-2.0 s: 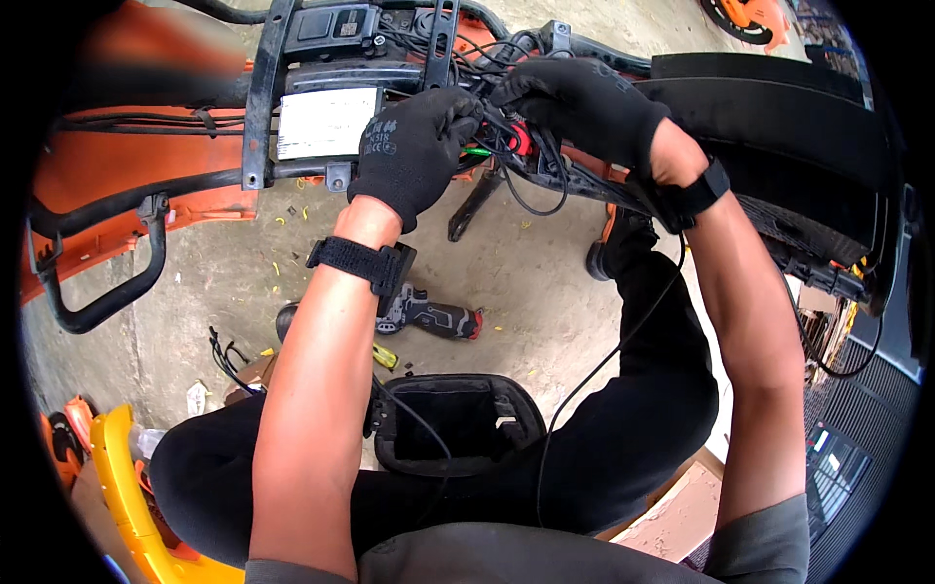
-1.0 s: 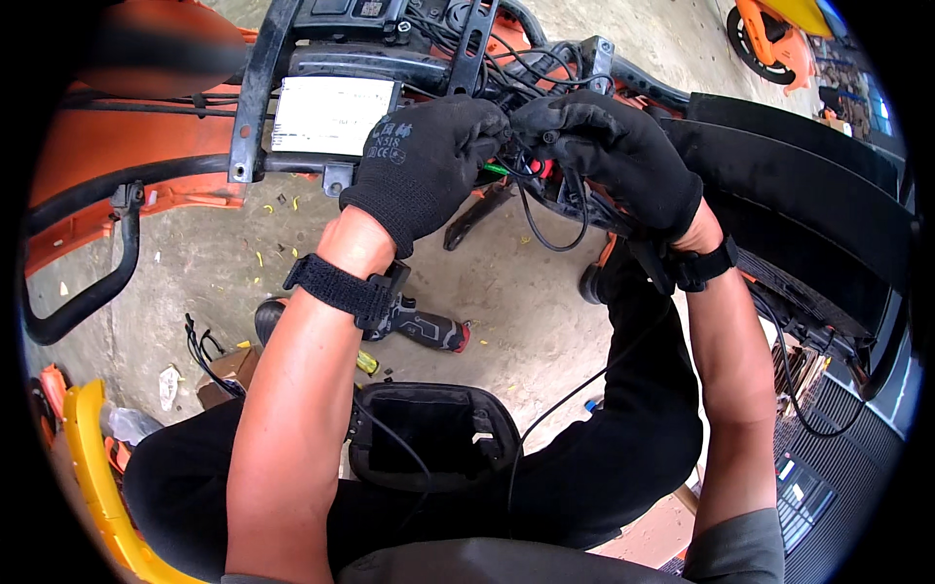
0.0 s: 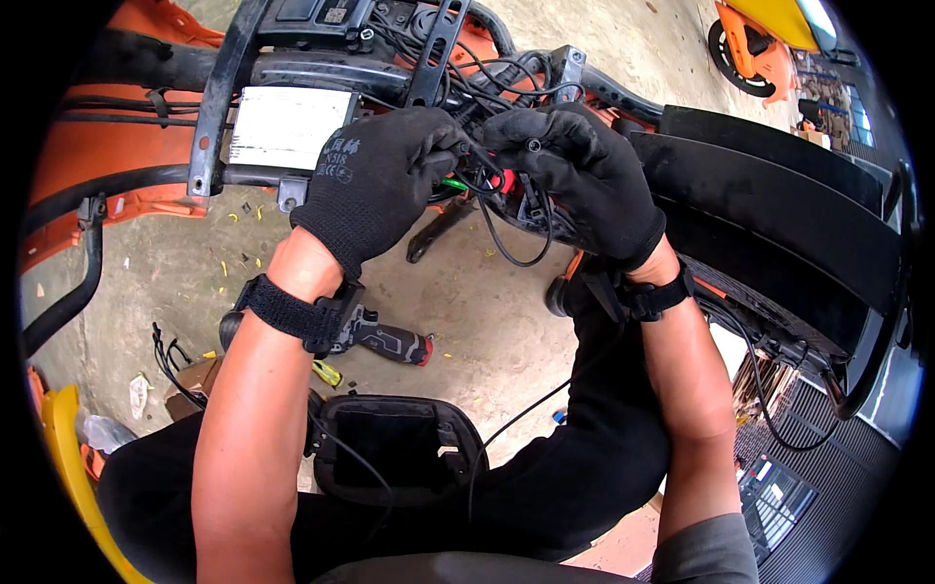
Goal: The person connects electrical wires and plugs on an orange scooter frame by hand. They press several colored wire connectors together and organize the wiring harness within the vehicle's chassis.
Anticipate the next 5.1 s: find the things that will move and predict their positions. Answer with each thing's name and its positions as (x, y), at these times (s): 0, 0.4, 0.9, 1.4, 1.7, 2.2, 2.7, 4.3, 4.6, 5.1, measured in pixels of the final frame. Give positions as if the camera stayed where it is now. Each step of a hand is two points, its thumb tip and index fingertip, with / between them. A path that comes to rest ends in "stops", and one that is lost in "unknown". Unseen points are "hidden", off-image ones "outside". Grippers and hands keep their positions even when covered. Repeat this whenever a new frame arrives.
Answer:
black round multi-pin cable connector with metal rim: (535, 146) (532, 147) (524, 151) (516, 155) (529, 156) (522, 155) (483, 147) (476, 143) stops
right hand: (529, 162)/(505, 126) (526, 164)/(505, 127) (520, 159)/(492, 126) (520, 166)/(503, 134) (526, 169)/(504, 136) (522, 174)/(502, 134) (512, 159)/(487, 127) (496, 150)/(481, 120) (498, 145)/(481, 117) (502, 146)/(481, 125)

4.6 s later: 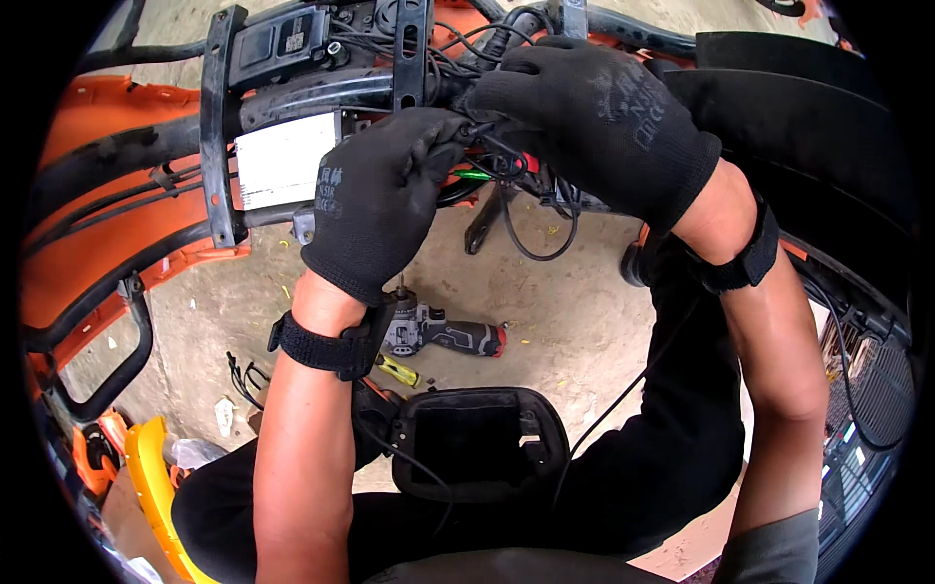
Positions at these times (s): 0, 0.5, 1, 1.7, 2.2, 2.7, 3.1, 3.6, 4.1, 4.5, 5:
black round cable plug: (467, 133) (474, 129) hidden hidden hidden hidden hidden (483, 142) (474, 121) (481, 118) (489, 123)
left hand: (450, 148)/(453, 124) (445, 157)/(462, 126) (456, 151)/(468, 126) (460, 149)/(475, 126) (461, 155)/(483, 132) (460, 159)/(481, 133) (461, 161)/(477, 132) (447, 166)/(460, 139) (452, 152)/(454, 127) (455, 149)/(463, 118) (463, 150)/(463, 126)
right hand: (513, 122)/(483, 95) (517, 122)/(485, 105) (523, 124)/(493, 106) (535, 122)/(504, 105) (533, 132)/(500, 119) (537, 144)/(490, 122) (548, 142)/(490, 119) (540, 138)/(492, 107) (538, 125)/(476, 92) (543, 119)/(481, 94) (553, 121)/(492, 97)

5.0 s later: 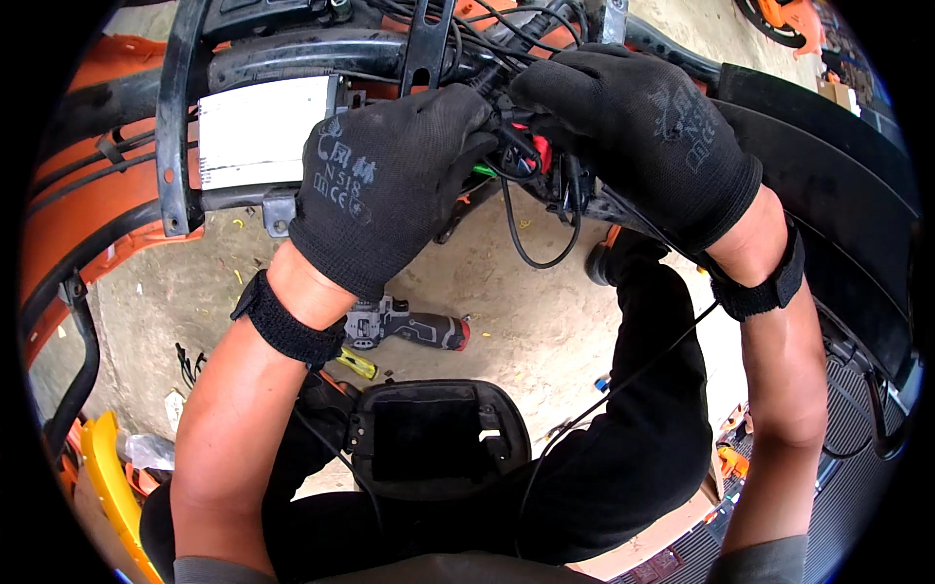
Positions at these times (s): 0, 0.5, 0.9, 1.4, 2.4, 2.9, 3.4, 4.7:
black round cable plug: (498, 114) (500, 120) hidden hidden hidden hidden hidden (435, 170)
black round multi-pin cable connector with metal rim: (516, 114) (515, 120) hidden hidden hidden hidden hidden (547, 150)
left hand: (465, 139)/(468, 113) (465, 141)/(474, 110) (464, 148)/(478, 120) (463, 163)/(477, 136) (464, 168)/(472, 137) (464, 168)/(472, 140) (448, 161)/(473, 133) (423, 182)/(444, 152)
right hand: (570, 124)/(514, 87) (569, 132)/(509, 94) (569, 135)/(507, 106) (559, 150)/(500, 126) (563, 147)/(488, 123) (559, 148)/(495, 122) (544, 148)/(495, 124) (550, 172)/(541, 119)

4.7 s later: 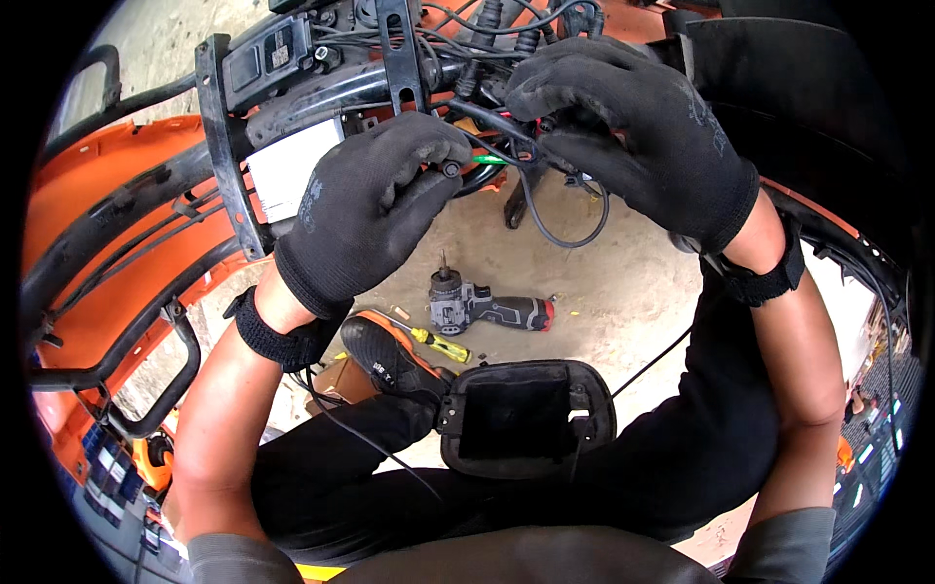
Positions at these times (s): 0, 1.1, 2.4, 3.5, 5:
black round multi-pin cable connector with metal rim: (545, 127) (579, 102) (593, 86) (586, 87) (588, 99)
left hand: (443, 182)/(455, 152) (450, 185)/(458, 155) (450, 181)/(482, 149) (448, 186)/(479, 156) (449, 186)/(479, 157)
right hand: (558, 147)/(524, 100) (578, 117)/(541, 76) (592, 101)/(540, 68) (591, 107)/(540, 61) (584, 114)/(538, 74)

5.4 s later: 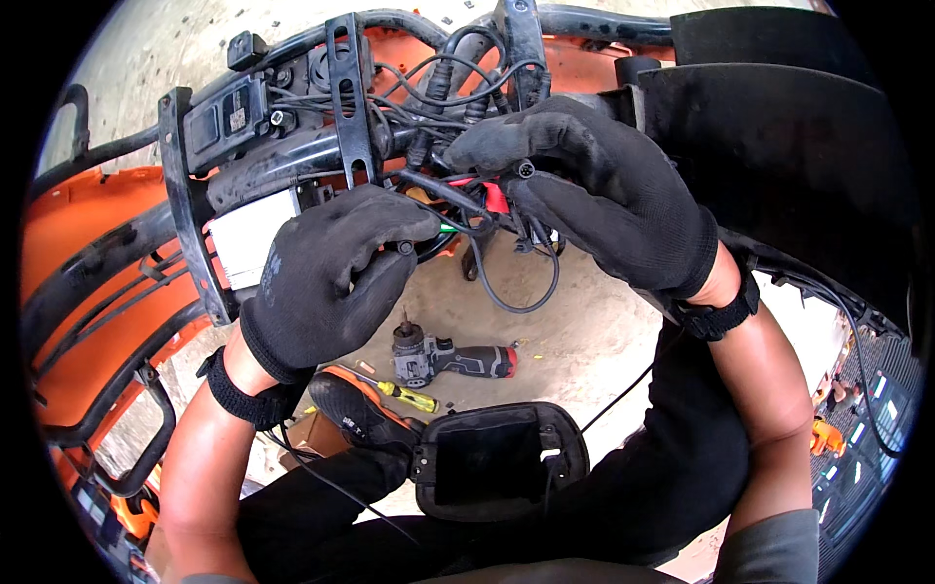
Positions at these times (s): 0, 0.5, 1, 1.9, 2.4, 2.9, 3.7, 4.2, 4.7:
black round cable plug: (406, 248) (404, 247) (405, 246) (408, 244) (409, 244) (410, 243) (410, 244) (412, 234) (418, 207)
black round multi-pin cable connector with metal rim: (524, 169) (521, 168) (521, 167) (527, 164) (527, 164) (526, 164) (526, 165) (523, 168) (451, 203)
left hand: (402, 255)/(426, 226) (399, 256)/(427, 226) (399, 258)/(424, 227) (405, 253)/(429, 225) (404, 255)/(430, 223) (404, 255)/(427, 225) (406, 253)/(432, 221) (409, 246)/(429, 218) (408, 223)/(426, 189)
right hand: (526, 191)/(479, 146) (525, 193)/(479, 139) (523, 187)/(476, 144) (532, 180)/(480, 142) (529, 178)/(480, 141) (531, 179)/(482, 142) (530, 179)/(480, 142) (530, 180)/(478, 142) (501, 191)/(438, 173)

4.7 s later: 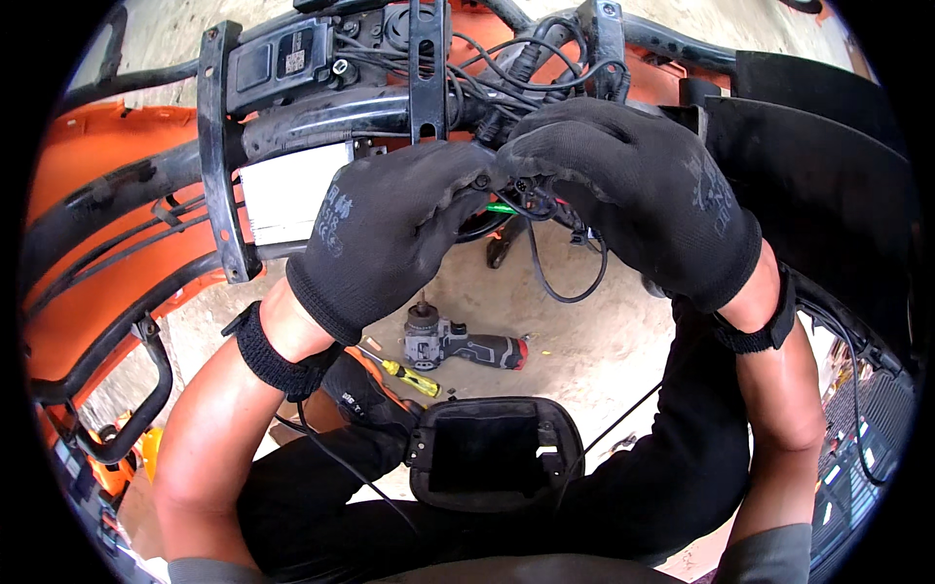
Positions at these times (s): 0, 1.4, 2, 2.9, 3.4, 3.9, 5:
black round cable plug: (481, 182) (524, 156) (532, 147) (524, 161) stops
black round multi-pin cable connector with metal rim: (522, 184) (552, 150) (543, 151) (555, 155) (552, 142) (567, 141) (551, 148)
left hand: (468, 197)/(492, 166) (505, 172)/(495, 149) (506, 174)/(496, 143) (501, 176)/(493, 157) (511, 172)/(500, 145) stops
right hand: (570, 181)/(517, 151) (580, 157)/(550, 123) (595, 158)/(535, 122) (599, 148)/(571, 123) (585, 152)/(567, 119) (587, 150)/(570, 124) (570, 160)/(565, 131)

